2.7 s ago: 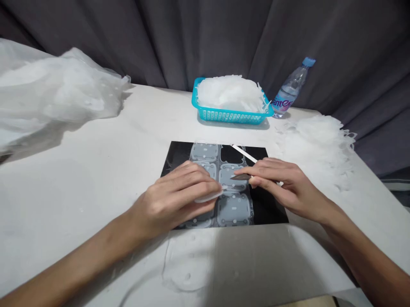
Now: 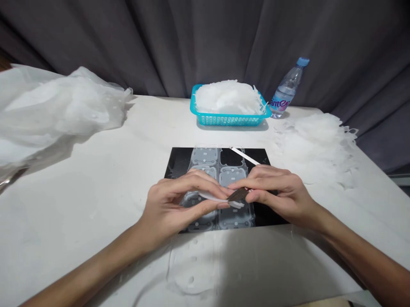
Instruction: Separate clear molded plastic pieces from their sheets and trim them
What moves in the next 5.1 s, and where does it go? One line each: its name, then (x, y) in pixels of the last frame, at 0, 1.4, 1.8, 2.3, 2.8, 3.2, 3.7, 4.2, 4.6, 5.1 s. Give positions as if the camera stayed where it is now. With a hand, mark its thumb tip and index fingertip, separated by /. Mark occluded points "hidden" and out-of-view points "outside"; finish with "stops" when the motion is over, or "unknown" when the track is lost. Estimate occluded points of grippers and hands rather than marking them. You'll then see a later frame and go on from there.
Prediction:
clear molded plastic piece: (222, 200) (220, 200) (221, 200) (220, 200) (215, 197) stops
pink-handled thread snips: (249, 194) (245, 195) (248, 191) (246, 192) (246, 187) (246, 187) (245, 188) (245, 189) (250, 181) (247, 182)
left hand: (226, 204)/(230, 202) (224, 204)/(227, 200) (224, 203)/(227, 200) (223, 204)/(225, 200) (223, 199)/(223, 195) stops
right hand: (244, 197)/(227, 189) (240, 200)/(226, 190) (243, 195)/(230, 190) (242, 196)/(228, 188) (244, 191)/(229, 186) (243, 190)/(229, 186) (242, 192)/(229, 188) (241, 193)/(228, 189) (246, 182)/(233, 179) (242, 184)/(230, 180)

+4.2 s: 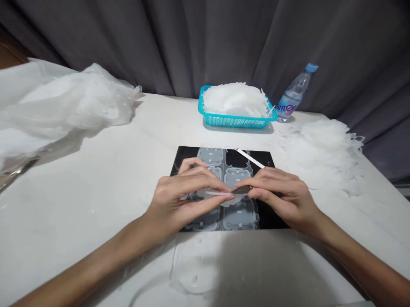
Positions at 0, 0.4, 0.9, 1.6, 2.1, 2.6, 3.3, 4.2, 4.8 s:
clear molded plastic piece: (224, 196) (223, 196) (223, 198) (222, 197) (222, 199) (216, 187) (225, 179) (225, 173) (228, 175)
pink-handled thread snips: (252, 189) (259, 182) (255, 183) (254, 179) (252, 181) (244, 181) (248, 170) (246, 168) (252, 167)
left hand: (231, 198)/(233, 200) (232, 196)/(232, 198) (232, 199)/(232, 197) (228, 195)/(229, 176) (232, 191)/(219, 168) (224, 176)/(213, 168) (228, 183)/(219, 171) (222, 181)/(219, 171) (217, 188)/(217, 172)
right hand: (248, 193)/(236, 188) (254, 183)/(241, 179) (250, 184)/(238, 180) (252, 180)/(238, 179) (235, 189)/(238, 194) (234, 188)/(240, 197) (242, 171)/(245, 183) (234, 171)/(232, 171) (236, 165)/(235, 166)

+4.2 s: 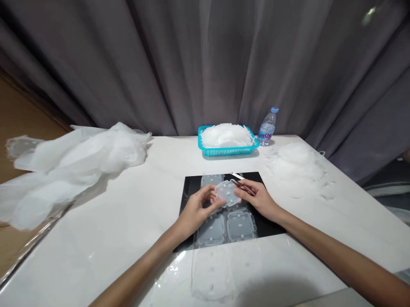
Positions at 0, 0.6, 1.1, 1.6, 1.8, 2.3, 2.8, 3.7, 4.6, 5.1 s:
clear molded plastic piece: (228, 193) (230, 195) (242, 127) hidden hidden hidden hidden hidden hidden hidden
pink-handled thread snips: (243, 187) (247, 186) (256, 124) (255, 131) (255, 133) (248, 164) (247, 166) stops
white craft knife: (243, 180) (243, 180) (243, 180) (243, 180) (243, 180) (243, 180) (243, 180) (228, 184) (232, 189) (231, 189)
left hand: (227, 200)/(223, 193) (223, 206)/(222, 193) (218, 208)/(218, 191) (217, 205)/(217, 193) (216, 204)/(216, 190) (215, 204)/(212, 187) (213, 193)/(214, 186) (216, 202)/(211, 184) stops
right hand: (234, 191)/(233, 191) (235, 186)/(235, 187) (244, 122)/(245, 120) unknown

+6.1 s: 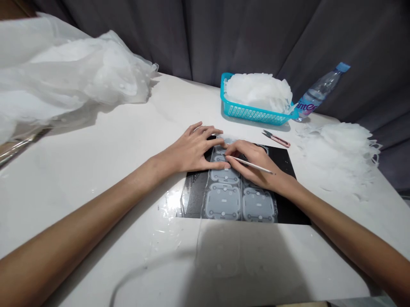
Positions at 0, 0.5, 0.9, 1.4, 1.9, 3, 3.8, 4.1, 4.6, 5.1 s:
white craft knife: (252, 165) (254, 159) (256, 158) (255, 160) (259, 159) (260, 157) (262, 154) (261, 157) (271, 151) (258, 161)
right hand: (230, 158)/(229, 161) (233, 157)/(234, 161) (233, 157)/(231, 160) (233, 158)/(232, 160) (238, 158)/(235, 160) (241, 158)/(237, 159) (241, 156)/(238, 157) (243, 157)/(239, 158) (250, 153)/(245, 154) (240, 159)/(236, 159)

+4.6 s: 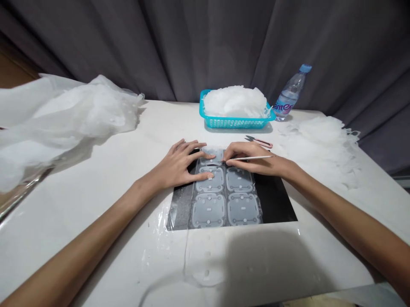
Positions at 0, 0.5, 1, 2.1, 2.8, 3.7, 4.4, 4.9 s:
white craft knife: (249, 158) (239, 168) (229, 178) (254, 138) (265, 149) (233, 165) (230, 168) (243, 161)
left hand: (211, 178)/(213, 156) (212, 178)/(212, 156) (209, 171)/(194, 161) (211, 168)/(200, 173) (210, 162)/(208, 168) (207, 157)/(210, 159) (221, 166)/(219, 166) (214, 158)/(217, 158)
right hand: (228, 163)/(225, 164) (221, 170)/(219, 170) (211, 169)/(205, 167) (227, 136)/(230, 140) (233, 140)/(228, 157) (219, 165)/(223, 165) (226, 162)/(226, 161) (219, 161)/(223, 164)

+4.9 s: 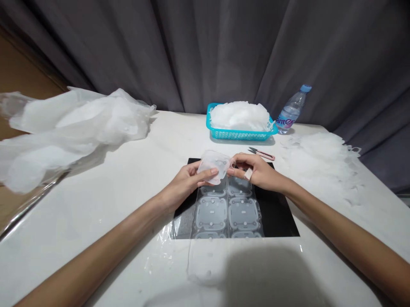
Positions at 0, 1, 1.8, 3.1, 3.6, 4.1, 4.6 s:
clear molded plastic piece: (214, 167) (212, 175) (215, 183) (214, 182) (216, 192) (214, 171) (216, 170)
white craft knife: (248, 173) (243, 169) (222, 166) (234, 168) (232, 160) (245, 170) (251, 165)
left hand: (221, 169)/(223, 169) (225, 179)/(221, 176) (219, 182)/(223, 187) (221, 182)/(218, 180) (221, 186)/(222, 187) (215, 172)/(215, 173) (214, 176)/(210, 172)
right hand: (225, 172)/(228, 175) (232, 173)/(225, 168) (218, 174)/(224, 175) (217, 174)/(224, 178) (231, 160)/(229, 160) (225, 175)/(228, 175) (226, 165)/(228, 166)

